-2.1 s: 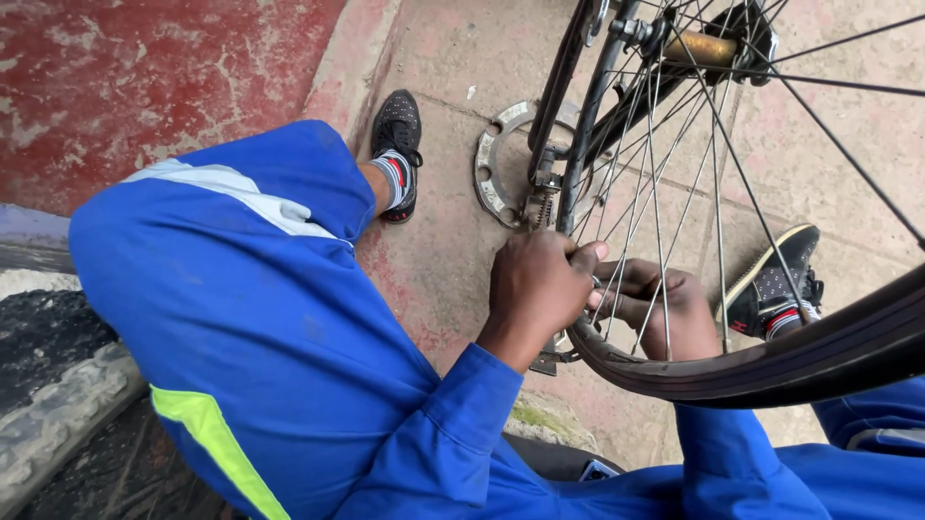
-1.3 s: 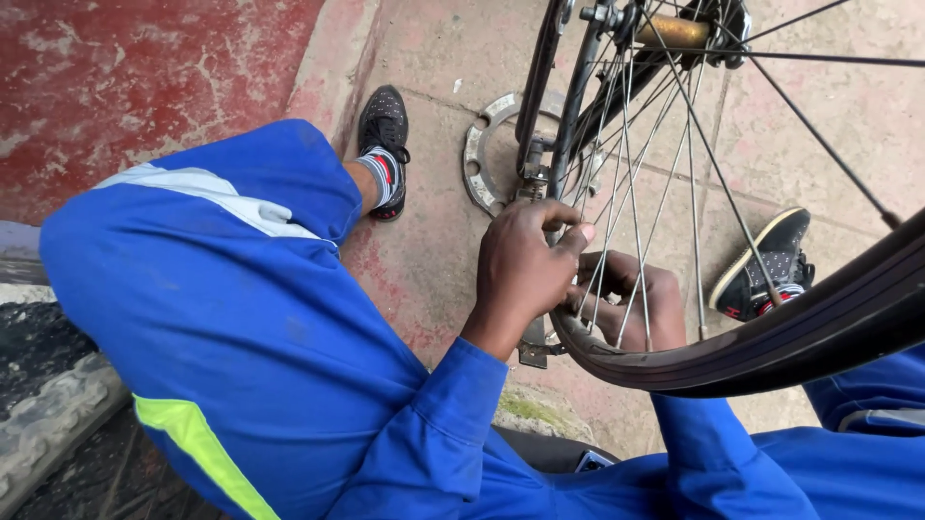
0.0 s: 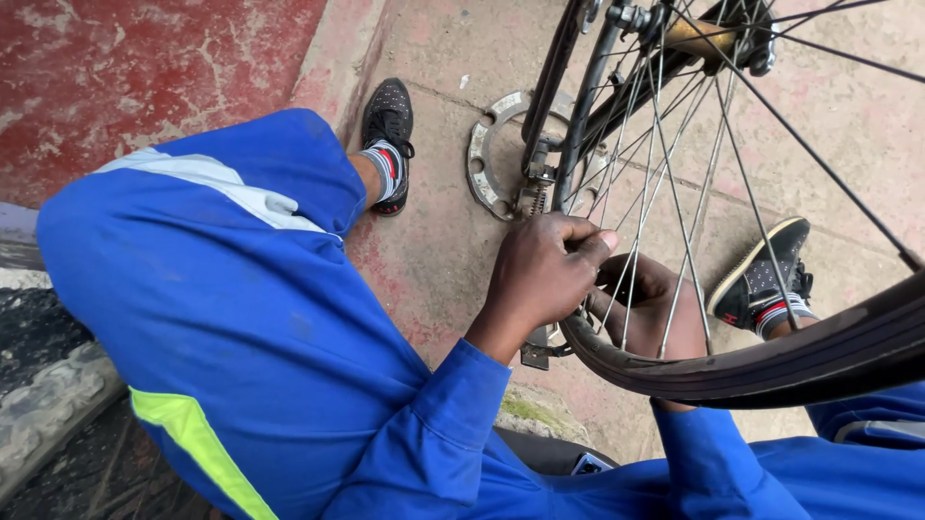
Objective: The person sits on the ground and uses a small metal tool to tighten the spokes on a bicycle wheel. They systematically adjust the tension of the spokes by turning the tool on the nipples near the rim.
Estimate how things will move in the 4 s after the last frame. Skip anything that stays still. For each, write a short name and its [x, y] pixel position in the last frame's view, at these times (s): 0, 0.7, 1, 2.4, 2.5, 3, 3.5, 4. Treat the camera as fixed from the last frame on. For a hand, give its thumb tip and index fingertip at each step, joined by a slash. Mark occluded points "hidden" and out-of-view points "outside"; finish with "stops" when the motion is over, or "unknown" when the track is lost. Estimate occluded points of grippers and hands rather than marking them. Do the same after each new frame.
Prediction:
left hand: [607, 241]/[608, 248] [610, 243]/[607, 247] [606, 242]/[602, 252] [617, 235]/[580, 280] [615, 233]/[580, 278] [613, 237]/[579, 288] [604, 231]/[576, 276] [623, 236]/[582, 262]
right hand: [569, 283]/[594, 279] [596, 288]/[592, 278] [587, 294]/[595, 291] [587, 296]/[592, 302] [586, 294]/[592, 292] [594, 280]/[606, 283] [591, 297]/[596, 297] [589, 293]/[606, 316]

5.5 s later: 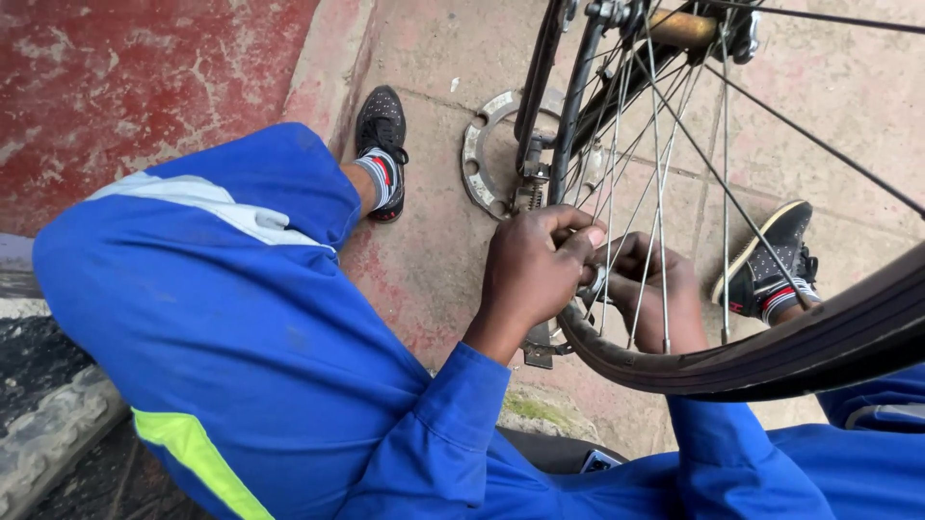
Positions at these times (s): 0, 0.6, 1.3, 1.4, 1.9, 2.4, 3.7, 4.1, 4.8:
left hand: [595, 240]/[600, 237] [594, 242]/[597, 238] [594, 236]/[590, 257] [594, 237]/[589, 256] [594, 242]/[598, 236] [602, 242]/[583, 273] [591, 234]/[573, 250] [599, 239]/[574, 243] [601, 241]/[582, 284]
right hand: [586, 273]/[602, 260] [586, 293]/[578, 278] [593, 271]/[596, 263] [589, 276]/[595, 263] [586, 278]/[594, 274] [598, 297]/[597, 261] [568, 303]/[589, 292] [563, 296]/[596, 317] [578, 291]/[598, 311]

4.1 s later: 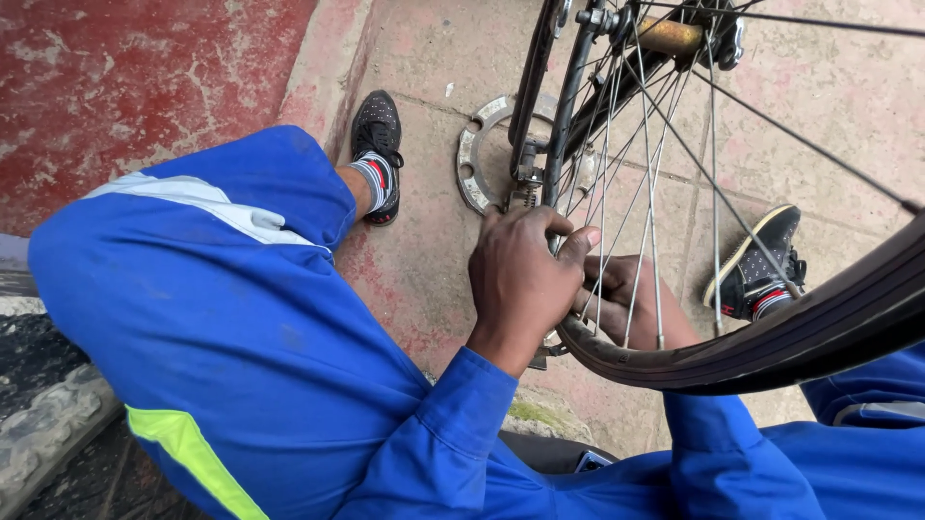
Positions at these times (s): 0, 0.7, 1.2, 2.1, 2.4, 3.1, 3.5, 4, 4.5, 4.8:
black spoked bicycle wheel: [715, 199] [713, 198] [716, 197] [696, 195] [708, 199] stops
left hand: [593, 237]/[568, 242] [595, 239]/[576, 283] [594, 236]/[580, 261] [606, 247]/[595, 234] [606, 248]/[594, 236] [603, 246]/[590, 236] [605, 244]/[594, 235] [609, 244]/[597, 235] [614, 243]/[585, 265] [613, 240]/[587, 277]
right hand: [557, 295]/[590, 315] [572, 290]/[592, 310] [571, 296]/[591, 308] [584, 281]/[588, 275] [585, 281]/[593, 275] [573, 272]/[587, 293] [569, 274]/[580, 300] [579, 288]/[579, 302] [586, 300]/[574, 278] [588, 300]/[583, 279]

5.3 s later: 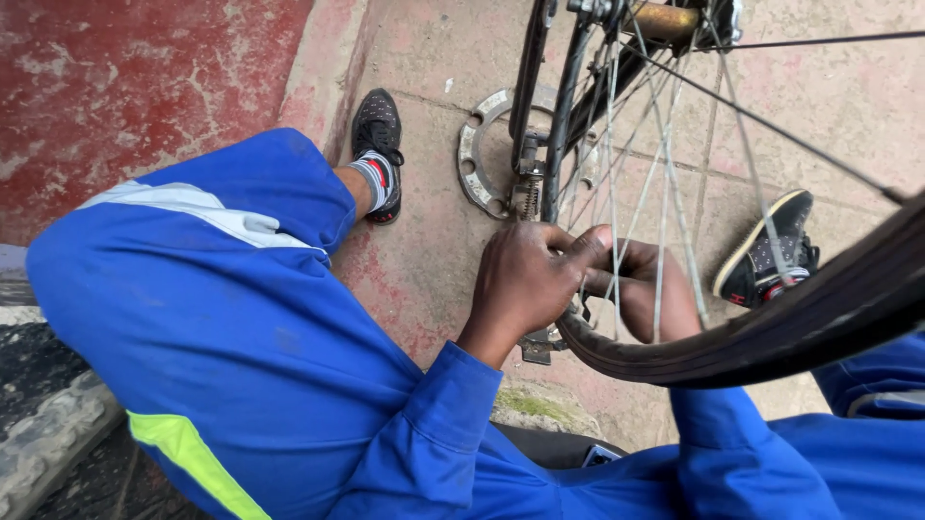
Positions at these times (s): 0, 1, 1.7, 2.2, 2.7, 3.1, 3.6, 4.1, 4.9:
left hand: [604, 235]/[580, 267] [608, 239]/[573, 262] [577, 226]/[575, 226] [584, 233]/[588, 231] [586, 236]/[587, 232] [581, 233]/[581, 234] [586, 232]/[564, 272] [584, 231]/[574, 242] [584, 238]/[576, 258]
right hand: [580, 282]/[586, 276] [585, 291]/[585, 278] [593, 282]/[596, 279] [587, 281]/[600, 261] [578, 285]/[584, 268] [590, 282]/[580, 275] [575, 279]/[584, 280] [564, 292]/[574, 270] [572, 276]/[574, 263]

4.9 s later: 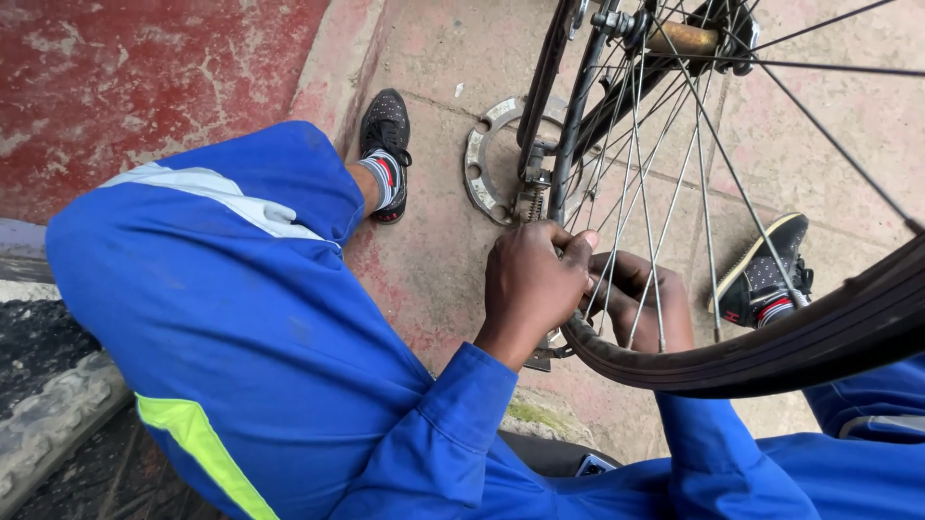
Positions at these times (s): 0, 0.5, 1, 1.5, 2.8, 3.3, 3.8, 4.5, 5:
small metal spoke wrench: hidden [605, 287] [593, 289] [586, 298] hidden [603, 301] [598, 307] [592, 287] [581, 284]
left hand: [593, 244]/[583, 263] [599, 247]/[601, 246] [600, 249]/[606, 249] [600, 245]/[602, 245] [605, 245]/[607, 247] [618, 251]/[590, 265] [617, 251]/[587, 266] [608, 240]/[579, 282] [570, 234]/[574, 270]
right hand: [577, 281]/[580, 268] [608, 275]/[616, 262] [588, 283]/[601, 276] [586, 285]/[595, 282] [583, 296]/[591, 272] [605, 321]/[592, 277] [588, 297]/[591, 285] [588, 307]/[599, 261] [581, 297]/[590, 276]

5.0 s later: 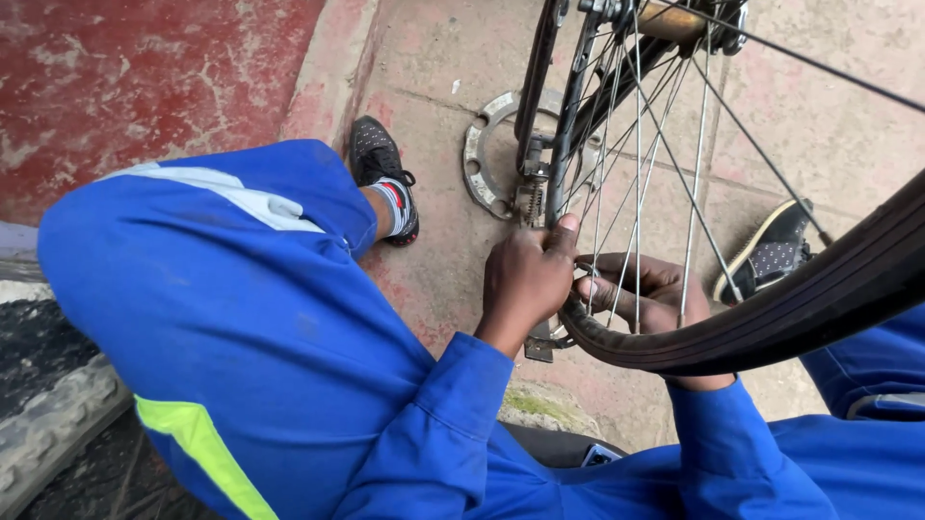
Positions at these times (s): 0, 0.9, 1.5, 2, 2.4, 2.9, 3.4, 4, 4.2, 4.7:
small metal spoke wrench: [584, 276] [596, 283] [599, 282] [594, 290] [600, 290] [602, 273] [597, 275] [597, 270] [594, 274] [591, 266]
left hand: [571, 226]/[576, 262] [593, 234]/[599, 247] [590, 223]/[592, 214] [589, 222]/[600, 217] [590, 220]/[604, 218] [594, 217]/[603, 216] [596, 220]/[608, 217] [596, 220]/[609, 215] [592, 221]/[603, 218] [587, 219]/[597, 213]
right hand: [584, 289]/[593, 268] [575, 297]/[594, 282] [603, 290]/[610, 269] [609, 289]/[611, 269] [620, 282]/[618, 277] [623, 271]/[618, 253] [595, 282]/[601, 268] [587, 281]/[598, 261] [607, 266]/[602, 271] [584, 275]/[602, 262]

